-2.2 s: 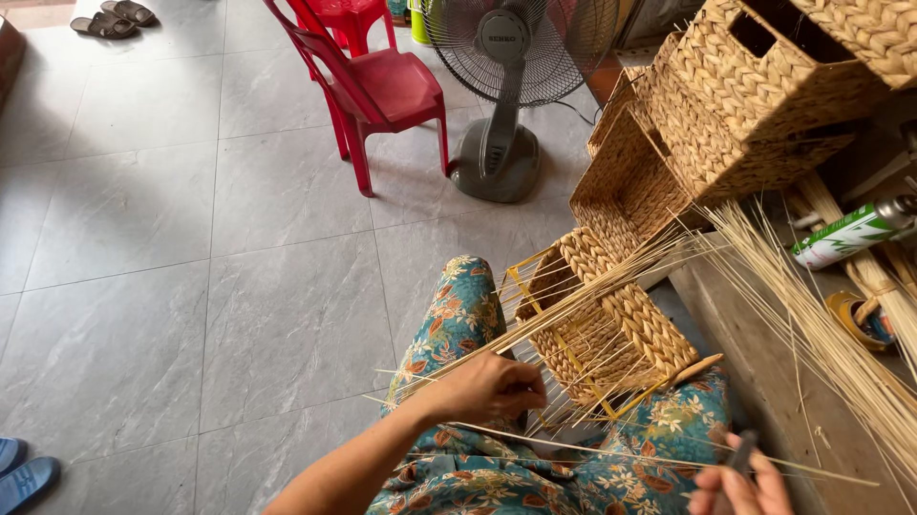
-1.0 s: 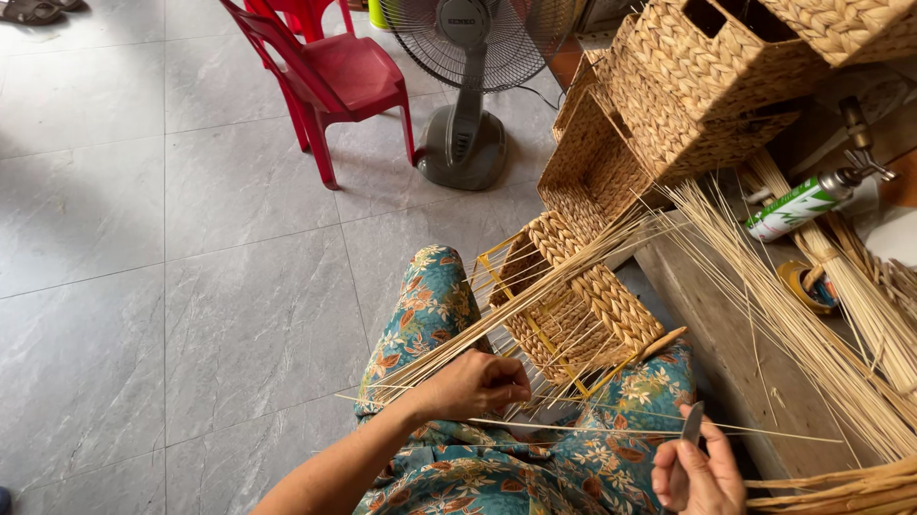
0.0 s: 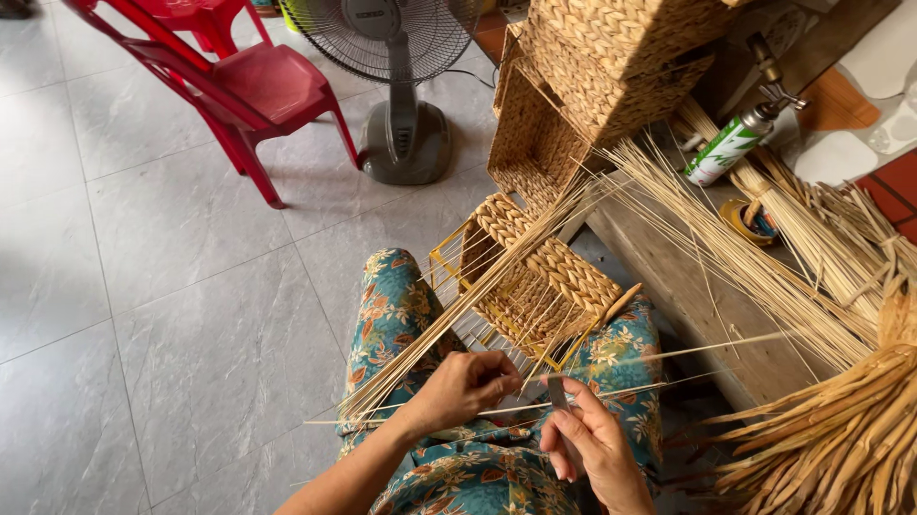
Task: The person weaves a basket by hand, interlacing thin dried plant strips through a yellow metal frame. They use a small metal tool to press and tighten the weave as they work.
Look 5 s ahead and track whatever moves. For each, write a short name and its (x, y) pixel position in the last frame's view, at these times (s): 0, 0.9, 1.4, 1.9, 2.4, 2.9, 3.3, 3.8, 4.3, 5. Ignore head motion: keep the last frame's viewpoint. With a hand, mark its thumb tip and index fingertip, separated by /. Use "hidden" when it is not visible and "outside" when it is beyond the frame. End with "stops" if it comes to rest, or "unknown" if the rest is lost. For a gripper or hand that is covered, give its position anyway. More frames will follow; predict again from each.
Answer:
small knife with dark handle: (567, 429) (674, 455) (618, 455) (656, 441) (708, 463) (594, 447) (586, 409) (625, 407) (594, 410) (708, 414)
thin dried plant strip: (573, 370) (530, 383) (552, 369) (539, 376) (407, 181) (491, 238) (540, 301) (582, 328) (566, 357) (484, 346)
left hand: (516, 382)/(515, 387) (477, 387)/(474, 392) (497, 377)/(497, 382) (493, 390)/(488, 392) (392, 274)/(398, 269) (482, 248)/(482, 237) (531, 304)/(533, 297) (555, 347)/(564, 335) (543, 359)/(549, 360) (464, 351)/(472, 360)
right hand: (558, 409)/(544, 379) (683, 403)/(672, 372) (610, 420)/(600, 374) (660, 391)/(650, 363) (725, 413)/(720, 375) (577, 410)/(553, 370) (576, 362)/(569, 319) (624, 357)/(616, 322) (583, 362)/(573, 332) (731, 360)/(720, 339)

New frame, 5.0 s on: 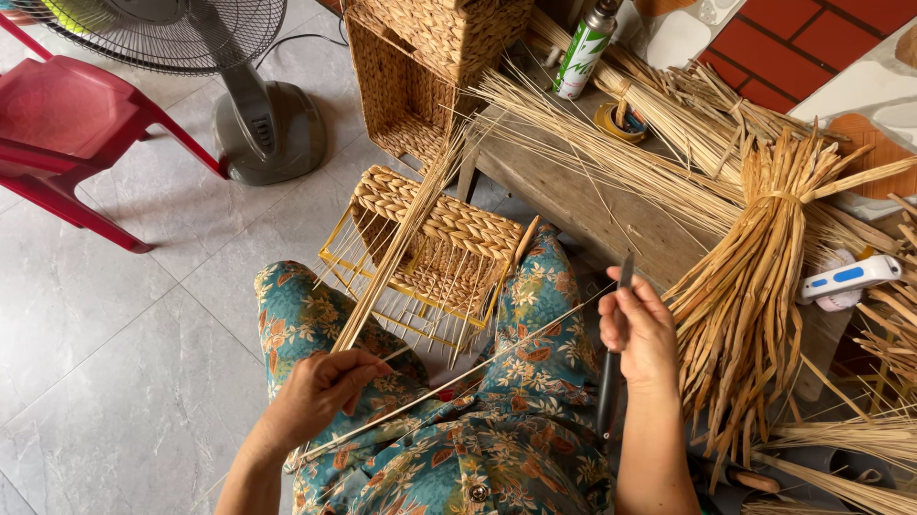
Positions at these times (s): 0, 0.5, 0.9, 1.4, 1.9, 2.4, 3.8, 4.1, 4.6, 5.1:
small knife with dark handle: (615, 343) (512, 381) (499, 374) (572, 343) (558, 360) (563, 341) (531, 373) (515, 376) (600, 347) (577, 371)
thin dried plant strip: (394, 353) (464, 348) (458, 335) (442, 341) (420, 337) (451, 339) (466, 350) (473, 344) (445, 360) (443, 350)
left hand: (374, 367)/(387, 371) (449, 358)/(460, 363) (437, 345)/(448, 349) (407, 361)/(422, 368) (402, 351)/(416, 349) (414, 360)/(429, 367) (447, 362)/(450, 365) (456, 363)/(456, 362) (405, 374)/(411, 383) (426, 361)/(432, 364)
right hand: (622, 288)/(609, 270) (489, 342)/(473, 321) (479, 351)/(459, 316) (562, 297)/(548, 282) (548, 326)/(537, 291) (553, 300)/(538, 288) (511, 337)/(490, 313) (497, 345)/(482, 316) (597, 299)/(585, 287) (567, 333)/(551, 304)

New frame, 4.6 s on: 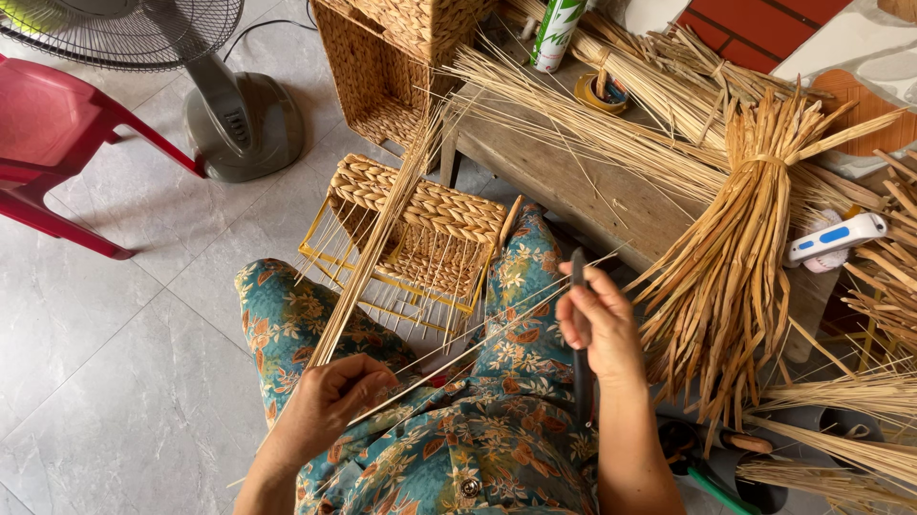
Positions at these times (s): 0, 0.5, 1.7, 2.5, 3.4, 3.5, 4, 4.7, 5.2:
small knife with dark handle: (579, 335) (555, 362) (571, 359) (595, 336) (532, 354) (544, 341) (613, 328) (564, 339) (614, 337)
thin dried plant strip: (423, 359) (420, 349) (410, 343) (423, 360) (456, 336) (445, 339) (394, 335) (433, 337) (399, 342)
left hand: (382, 376)/(390, 384) (402, 362)/(409, 364) (390, 357)/(395, 360) (395, 375)/(395, 375) (433, 352)/(431, 354) (420, 353)/(419, 353) (369, 351)/(370, 351) (402, 350)/(402, 350) (379, 355)/(383, 354)
right hand: (574, 286)/(561, 275) (544, 325)/(527, 295) (566, 316)/(551, 285) (593, 286)/(580, 276) (513, 314)/(495, 302) (530, 303)/(514, 290) (619, 280)/(609, 258) (555, 295)/(541, 278) (619, 294)/(604, 272)

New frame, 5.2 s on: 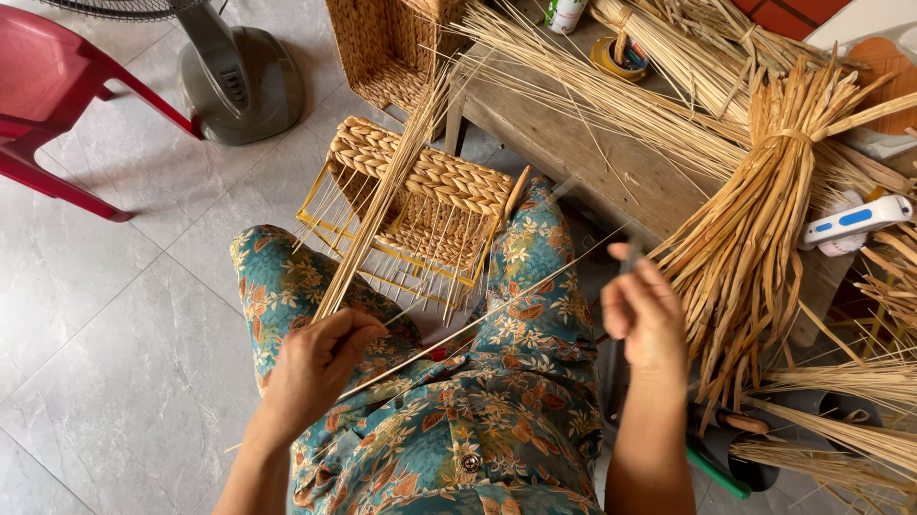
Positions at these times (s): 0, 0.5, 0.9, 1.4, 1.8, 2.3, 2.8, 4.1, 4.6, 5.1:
small knife with dark handle: (619, 318) (558, 328) (636, 312) (534, 352) (595, 321) (641, 320) (541, 339) (494, 341) (507, 312) (506, 306)
thin dried plant strip: (394, 316) (444, 317) (414, 318) (472, 319) (446, 320) (420, 316) (464, 312) (396, 258) (466, 272) (444, 279)
left hand: (373, 330)/(378, 328) (412, 335)/(414, 332) (386, 333)/(387, 334) (453, 327)/(451, 325) (415, 333)/(418, 332) (404, 327)/(403, 327) (444, 326)/(443, 324) (380, 260)/(383, 262) (409, 312)/(402, 283) (391, 313)/(398, 306)
right hand: (627, 273)/(612, 250) (541, 287)/(525, 265) (649, 262)/(643, 238) (515, 321)/(495, 290) (586, 276)/(576, 253) (647, 267)/(642, 240) (519, 300)/(499, 276) (469, 314)/(447, 278) (492, 278)/(474, 253) (488, 270)/(476, 242)

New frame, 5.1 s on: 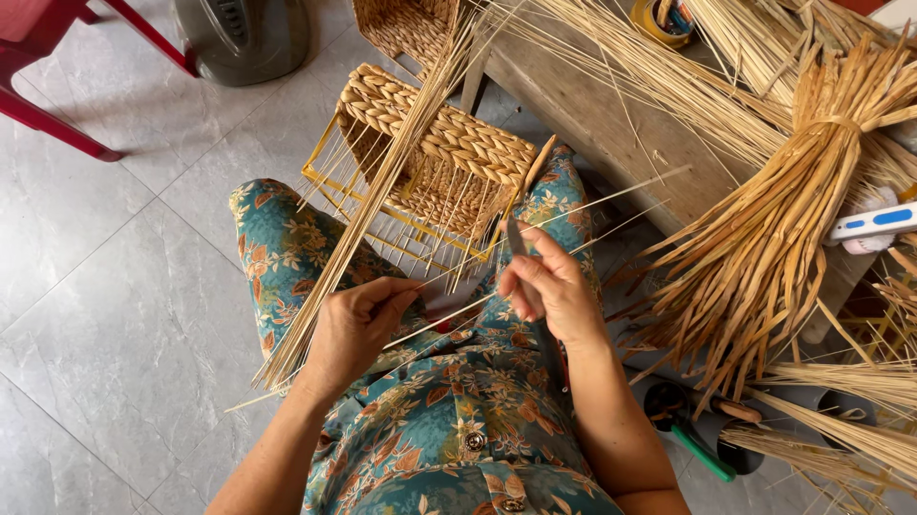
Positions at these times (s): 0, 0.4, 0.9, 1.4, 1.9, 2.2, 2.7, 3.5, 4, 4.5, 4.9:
small knife with dark handle: (532, 296) (580, 286) (663, 284) (650, 291) (537, 281) (515, 281) (512, 284) (518, 293) (486, 315) (490, 303) (509, 288)
thin dried plant strip: (466, 262) (431, 279) (400, 276) (463, 301) (440, 336) stops
thin dried plant strip: hidden hidden hidden hidden hidden hidden hidden (355, 197) (421, 223) (437, 267) (447, 272)
left hand: (409, 296)/(416, 288) (383, 305)/(390, 298) (385, 295)/(391, 283) (466, 300)/(461, 296) (358, 229)/(345, 218) (341, 218)/(327, 220) (345, 219)/(325, 218) (343, 239)/(345, 230) (361, 292)/(375, 278) (376, 314)/(383, 304) (398, 306)/(404, 307)
right hand: (516, 257)/(504, 225) (574, 236)/(567, 205) (686, 226)/(690, 198) (667, 239)/(664, 210) (528, 236)/(512, 217) (503, 235)/(485, 220) (497, 239)/(480, 224) (507, 246)/(488, 228) (465, 287)/(440, 255) (467, 269)/(448, 247) (495, 257)/(479, 239)

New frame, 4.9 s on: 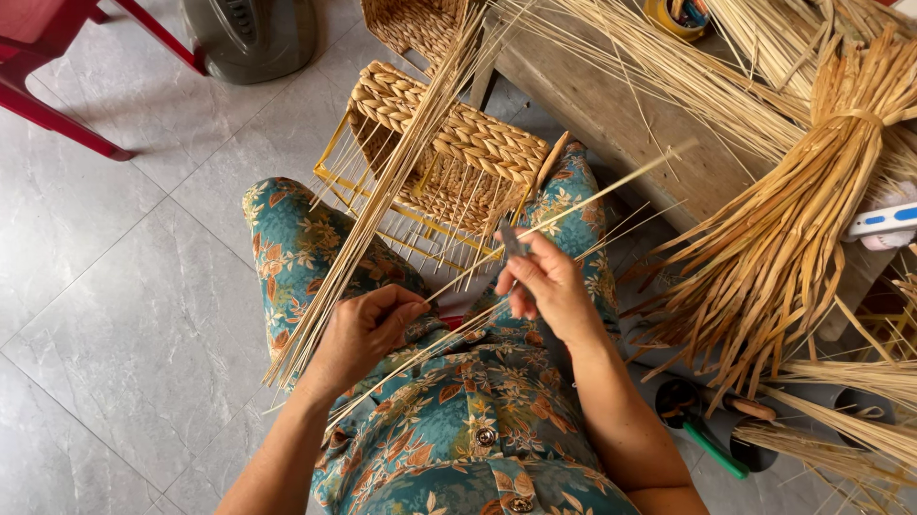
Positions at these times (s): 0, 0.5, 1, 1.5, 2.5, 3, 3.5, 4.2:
small knife with dark handle: (527, 289) (601, 285) (664, 284) (511, 321) (638, 290) (649, 296) (509, 313) (608, 292)
thin dried plant strip: (466, 273) (453, 287) (421, 291) (467, 278) (456, 296) (441, 276) (558, 236) (486, 279)
left hand: (418, 307)/(422, 309) (393, 318)/(397, 320) (375, 315)/(378, 317) (434, 299)/(440, 300) (402, 320)/(405, 321) (393, 305)/(397, 306) (441, 297)/(442, 298) (417, 316)/(419, 312)
right hand: (513, 258)/(498, 241) (592, 233)/(585, 206) (673, 231)/(678, 200) (494, 303)/(480, 257) (637, 238)/(637, 211) (659, 241)/(662, 208) (487, 295)/(479, 263) (598, 242)/(589, 217)

